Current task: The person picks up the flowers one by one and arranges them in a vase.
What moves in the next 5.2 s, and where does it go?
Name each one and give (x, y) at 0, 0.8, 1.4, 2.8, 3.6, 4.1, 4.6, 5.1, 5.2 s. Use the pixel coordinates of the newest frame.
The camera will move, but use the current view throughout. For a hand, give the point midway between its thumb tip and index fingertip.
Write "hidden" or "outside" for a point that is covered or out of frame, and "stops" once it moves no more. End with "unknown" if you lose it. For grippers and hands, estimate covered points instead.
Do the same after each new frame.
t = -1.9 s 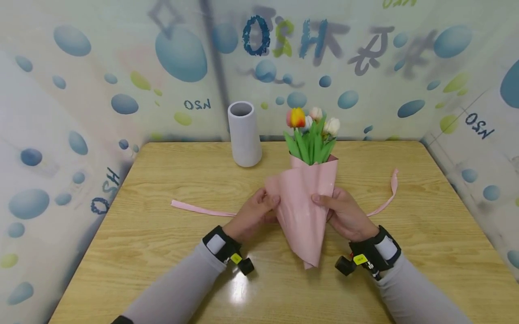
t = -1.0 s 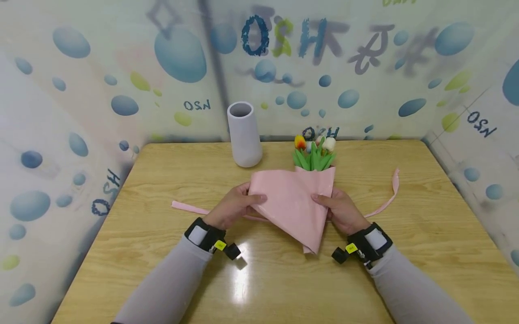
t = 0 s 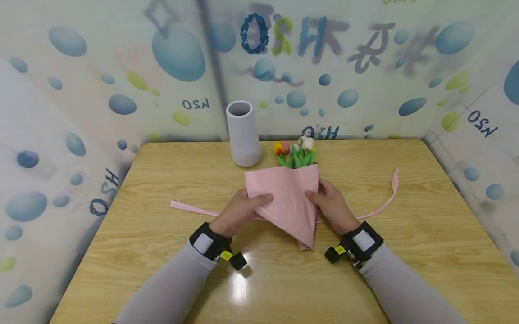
pink wrapping paper: (289, 202) (302, 200) (307, 208) (308, 215) (309, 216) (307, 216) stops
cream-white tulip: (306, 162) (313, 170) stops
left hand: (268, 195) (317, 239) (327, 255) (280, 230) (281, 231) (270, 236) (268, 243) (267, 233) (266, 232)
right hand: (305, 183) (348, 160) (343, 176) (321, 228) (322, 228) (321, 227) (321, 222) (325, 225) (325, 224)

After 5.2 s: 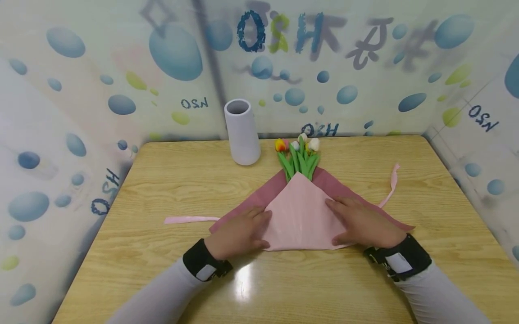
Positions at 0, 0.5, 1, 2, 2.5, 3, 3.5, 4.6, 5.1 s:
pink wrapping paper: (303, 214) (304, 214) (306, 214) (307, 235) (309, 229) (311, 221) (311, 218) (314, 213) (314, 214)
left hand: (266, 230) (262, 219) (252, 216) (258, 228) (261, 219) (263, 209) (268, 207) (270, 200) (280, 218)
right hand: (325, 222) (330, 205) (342, 219) (337, 226) (336, 216) (336, 207) (336, 201) (324, 205) (326, 208)

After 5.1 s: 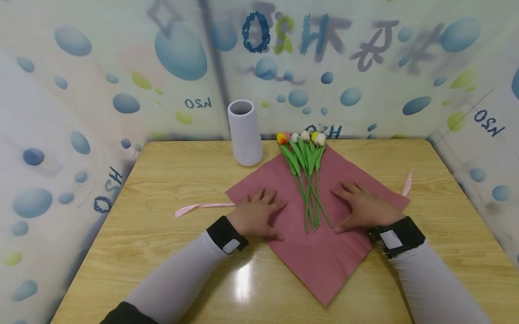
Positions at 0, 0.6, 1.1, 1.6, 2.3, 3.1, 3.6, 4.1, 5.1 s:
pink wrapping paper: (316, 216) (318, 210) (319, 207) stops
white ceramic vase: (245, 134) (245, 134) (245, 134) (245, 134) (245, 134) (245, 132) (245, 133) (242, 135) (221, 153)

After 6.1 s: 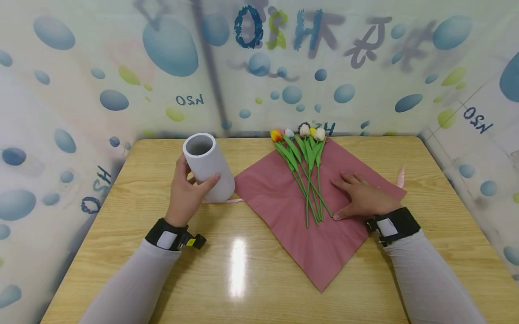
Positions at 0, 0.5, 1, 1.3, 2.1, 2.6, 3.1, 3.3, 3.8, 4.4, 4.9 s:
white ceramic vase: (209, 168) (217, 178) (221, 183) (221, 183) (220, 188) (226, 197) (229, 198) stops
left hand: (202, 162) (211, 172) (214, 177) (215, 177) (212, 182) (218, 192) (223, 194) (224, 194) unknown
right hand: (327, 199) (329, 200) (333, 200) (334, 199) (321, 203) (320, 202) (319, 201) (319, 196) (315, 168) (309, 177) (308, 180)

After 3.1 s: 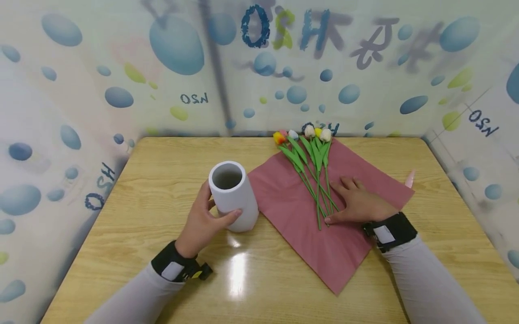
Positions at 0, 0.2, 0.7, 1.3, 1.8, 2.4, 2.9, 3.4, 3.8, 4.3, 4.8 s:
cream-white tulip: (319, 171) (319, 171) (319, 171) (319, 171) (317, 171) (320, 171) (320, 168) (318, 160) (321, 155) (324, 151) (324, 147)
right hand: (323, 201) (323, 196) (319, 168) (312, 177) (312, 180) (315, 180) (314, 173) (314, 164) (317, 161) (320, 158) (320, 152)

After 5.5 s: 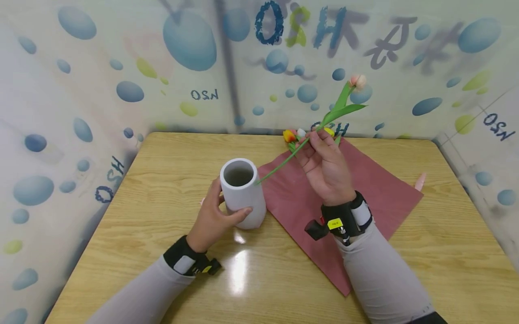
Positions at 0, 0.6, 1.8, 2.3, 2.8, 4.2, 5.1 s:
cream-white tulip: (318, 130) (299, 126) (259, 129) (254, 136) (247, 145) (242, 164) (242, 164)
right hand: (310, 132) (290, 130) (247, 147) (242, 153) (237, 161) (246, 167) (313, 142)

